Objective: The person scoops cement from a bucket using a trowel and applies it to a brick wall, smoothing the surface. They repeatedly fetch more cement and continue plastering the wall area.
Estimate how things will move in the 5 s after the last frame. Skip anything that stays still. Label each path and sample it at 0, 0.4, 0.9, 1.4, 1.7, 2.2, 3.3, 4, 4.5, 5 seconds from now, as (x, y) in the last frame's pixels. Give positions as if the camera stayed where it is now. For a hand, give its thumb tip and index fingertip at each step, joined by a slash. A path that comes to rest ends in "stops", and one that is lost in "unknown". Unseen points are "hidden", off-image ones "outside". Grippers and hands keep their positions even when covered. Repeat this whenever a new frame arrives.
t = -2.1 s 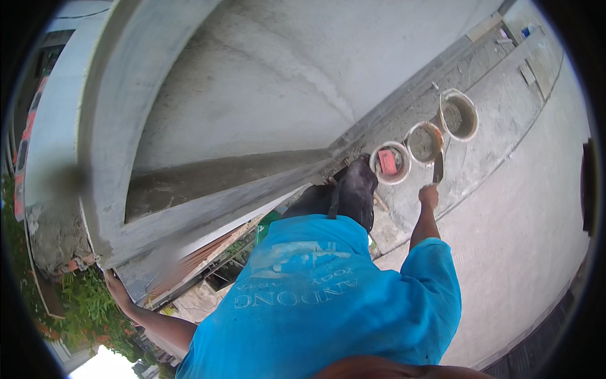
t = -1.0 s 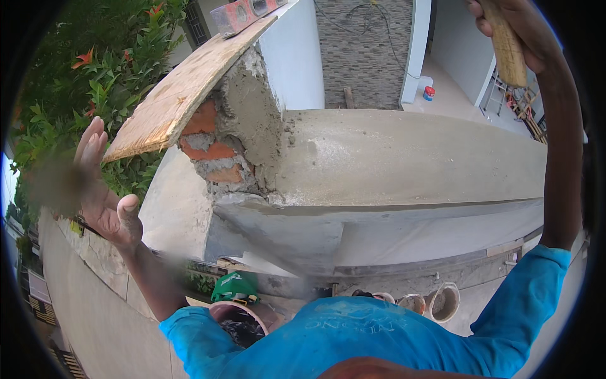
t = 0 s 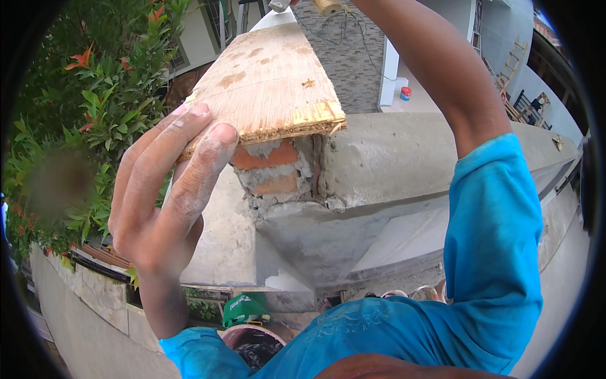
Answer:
wooden-handled trowel: (327, 6) (333, 5) (318, 6) (298, 6) (292, 9) (302, 13) hidden hidden hidden (505, 325)
plywood board: (267, 83) (267, 63) (269, 62) (265, 62) (267, 65) (262, 65) (275, 70) stops
red spirit level: (279, 5) (277, 6) (275, 8) (266, 11) (264, 17) (270, 22) hidden hidden hidden hidden
left hand: (206, 157)/(227, 122) (201, 128)/(228, 91) (204, 125)/(237, 90) (205, 127)/(232, 93) (208, 126)/(237, 92) (211, 115)/(237, 82) (206, 256)/(202, 227) (222, 242)/(243, 217) (217, 267)/(224, 240) (256, 261)/(236, 232)
right hand: outside outside outside (265, 4)/outside (262, 7)/(266, 1) (261, 8)/(267, 2) unknown

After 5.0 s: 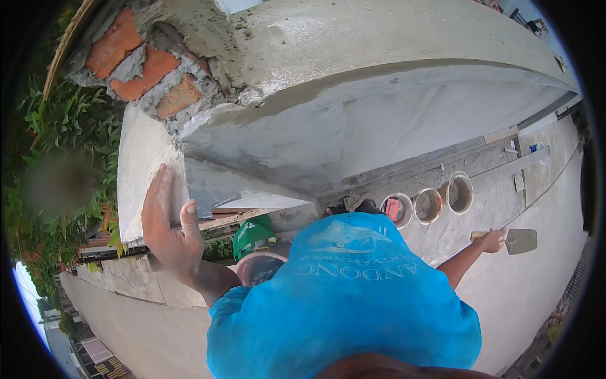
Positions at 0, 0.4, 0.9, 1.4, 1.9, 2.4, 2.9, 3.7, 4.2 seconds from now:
wooden-handled trowel: (513, 241) (432, 237) (398, 246) (395, 247) (398, 244) (410, 230) (384, 277) (324, 281) (331, 296)
pale bucket with red brush: (396, 209) (396, 209) (396, 209) (396, 209) (396, 208) (408, 207) (390, 251) (328, 266) (325, 266)
left hand: (188, 197)/(165, 173) (198, 214)/(196, 190) (345, 194)/(340, 199) (317, 208)/(313, 212) (330, 196)/(324, 200) (329, 187)/(325, 187) (322, 178)/(324, 173) (321, 172)/(324, 166) (319, 173)/(322, 166)
right hand: (505, 227)/(498, 233) (424, 234)/(418, 240) (390, 236)/(386, 240) (389, 236)/(387, 240) (390, 234)/(390, 238) (398, 222)/(398, 225) (375, 265)/(374, 268) (316, 272)/(314, 276) (324, 283)/(321, 291)

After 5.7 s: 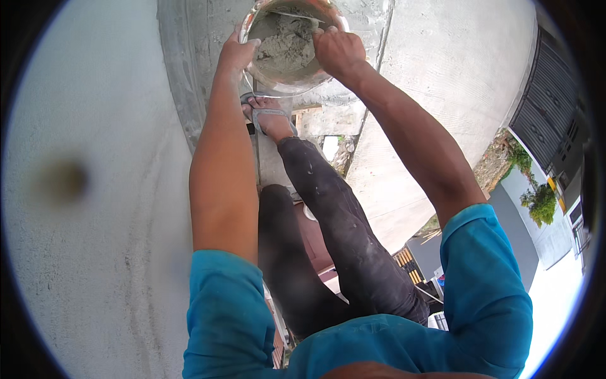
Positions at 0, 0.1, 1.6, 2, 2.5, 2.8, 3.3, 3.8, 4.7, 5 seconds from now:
wooden-handled trowel: (305, 19) (314, 27) (342, 225) (259, 237) (221, 216) (188, 220) (74, 198) (277, 284) (308, 300) (312, 318)
orange cement bucket: (290, 45) (300, 45) outside hidden hidden hidden outside (300, 348) (366, 350) (371, 356)
left hand: (262, 41)/(246, 32) (264, 44)/(255, 32) (220, 303)/(141, 267) (232, 322)/(132, 277) (237, 321)/(145, 283) (244, 302)/(143, 267) (274, 273)/(195, 279) (339, 248)/(306, 261) (379, 283)/(361, 286) (392, 291)/(367, 294)
right hand: (331, 44)/(331, 43) (324, 50)/(325, 48) (348, 236)/(353, 231) (332, 285)/(320, 217) (408, 247)/(373, 196) (465, 268)/(408, 140) outside/(110, 13) (305, 273)/(264, 267) (286, 303)/(277, 311) (311, 327)/(294, 323)

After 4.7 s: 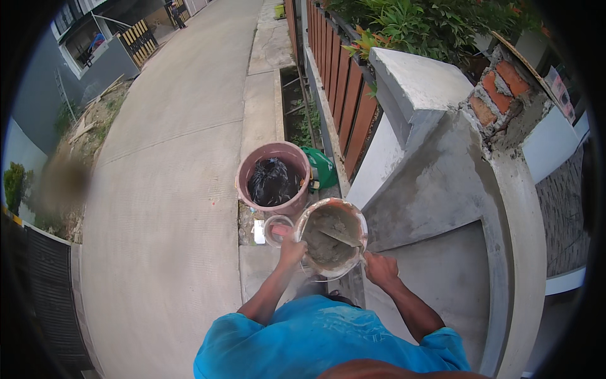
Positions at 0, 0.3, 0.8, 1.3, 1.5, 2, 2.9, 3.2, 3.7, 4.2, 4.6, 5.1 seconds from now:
wooden-handled trowel: (347, 242) (351, 244) (343, 272) (343, 251) (370, 254) (369, 257) (384, 257) (400, 262) (534, 180) (376, 283) (367, 258) (420, 264)
orange cement bucket: (330, 237) (329, 239) (334, 242) (335, 241) (334, 247) (347, 252) (354, 231) (337, 250) (352, 241) (359, 232) (356, 227) (330, 256)
left hand: (305, 245)/(305, 226) (305, 252)/(304, 226) (311, 258)/(304, 232) (313, 252)/(314, 225) (323, 266)/(325, 236) (330, 261)/(337, 229) (320, 251)/(316, 209) (318, 246)/(316, 206) (315, 256)/(321, 216) (317, 253)/(324, 211) (316, 248)/(317, 202) (320, 249)/(318, 207)
right hand: (364, 268)/(366, 256) (361, 271)/(363, 261) (345, 276)/(345, 284) (354, 276)/(358, 271) (371, 276)/(375, 279) (378, 285)/(381, 273) (401, 283)/(410, 277) (427, 304)/(442, 299) (575, 220)/(553, 234) (407, 308)/(417, 306) (384, 280)/(392, 275) (453, 320)/(478, 310)

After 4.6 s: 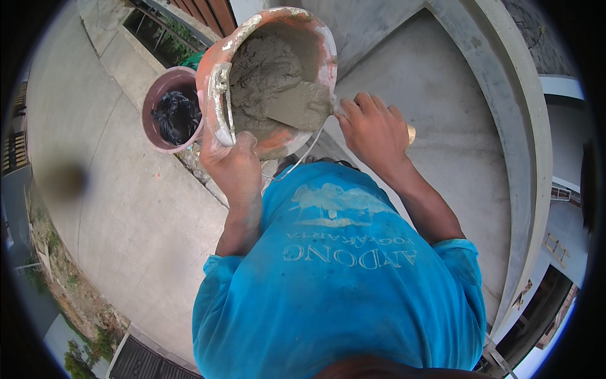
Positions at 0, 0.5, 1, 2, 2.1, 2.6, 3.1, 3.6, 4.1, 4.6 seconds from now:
wooden-handled trowel: (308, 106) (381, 56) hidden (304, 109) (324, 104) (304, 102) (316, 69) hidden (320, 112) (285, 96)
orange cement bucket: (269, 82) (268, 131) (287, 89) (276, 90) (275, 90) (276, 86) (257, 112) (258, 87) (254, 80) (243, 79)
left hand: (245, 135)/(210, 91) (252, 132)/(220, 96) (256, 123)/(240, 87) (247, 138)/(216, 90) (248, 137)/(218, 89) (256, 137)/(221, 82) (231, 125)/(204, 85) (232, 123)/(211, 82) (229, 120)/(208, 77) (225, 124)/(197, 83)
right hand: (342, 117)/(347, 107) (479, 129)/(503, 104) unknown

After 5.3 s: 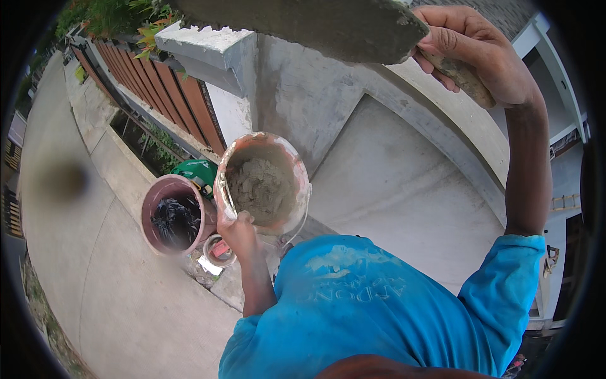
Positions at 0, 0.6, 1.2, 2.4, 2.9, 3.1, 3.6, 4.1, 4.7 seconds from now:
wooden-handled trowel: (355, 27) (320, 172) (289, 190) (303, 207) (264, 166) (236, 153) (297, 122) (259, 181) (237, 168)
orange cement bucket: (261, 185) (259, 183) (249, 188) (275, 208) (249, 207) (249, 196) (249, 196) (236, 192) (242, 208)
left hand: (248, 218)/(223, 190) (247, 220)/(221, 189) (245, 219)/(216, 187) (266, 248)/(228, 217) (235, 222)/(213, 199) (235, 220)/(217, 199) (233, 216)/(221, 193) (233, 225)/(209, 192) (226, 225)/(206, 199)
right hand: (410, 34)/(407, 50) (366, 159)/(372, 147) (314, 193)/(315, 188) (333, 208)/(336, 201) (309, 179)/(316, 169) (299, 153)/(306, 145) (342, 137)/(347, 140) (280, 188)/(285, 179) (282, 180)/(291, 168)

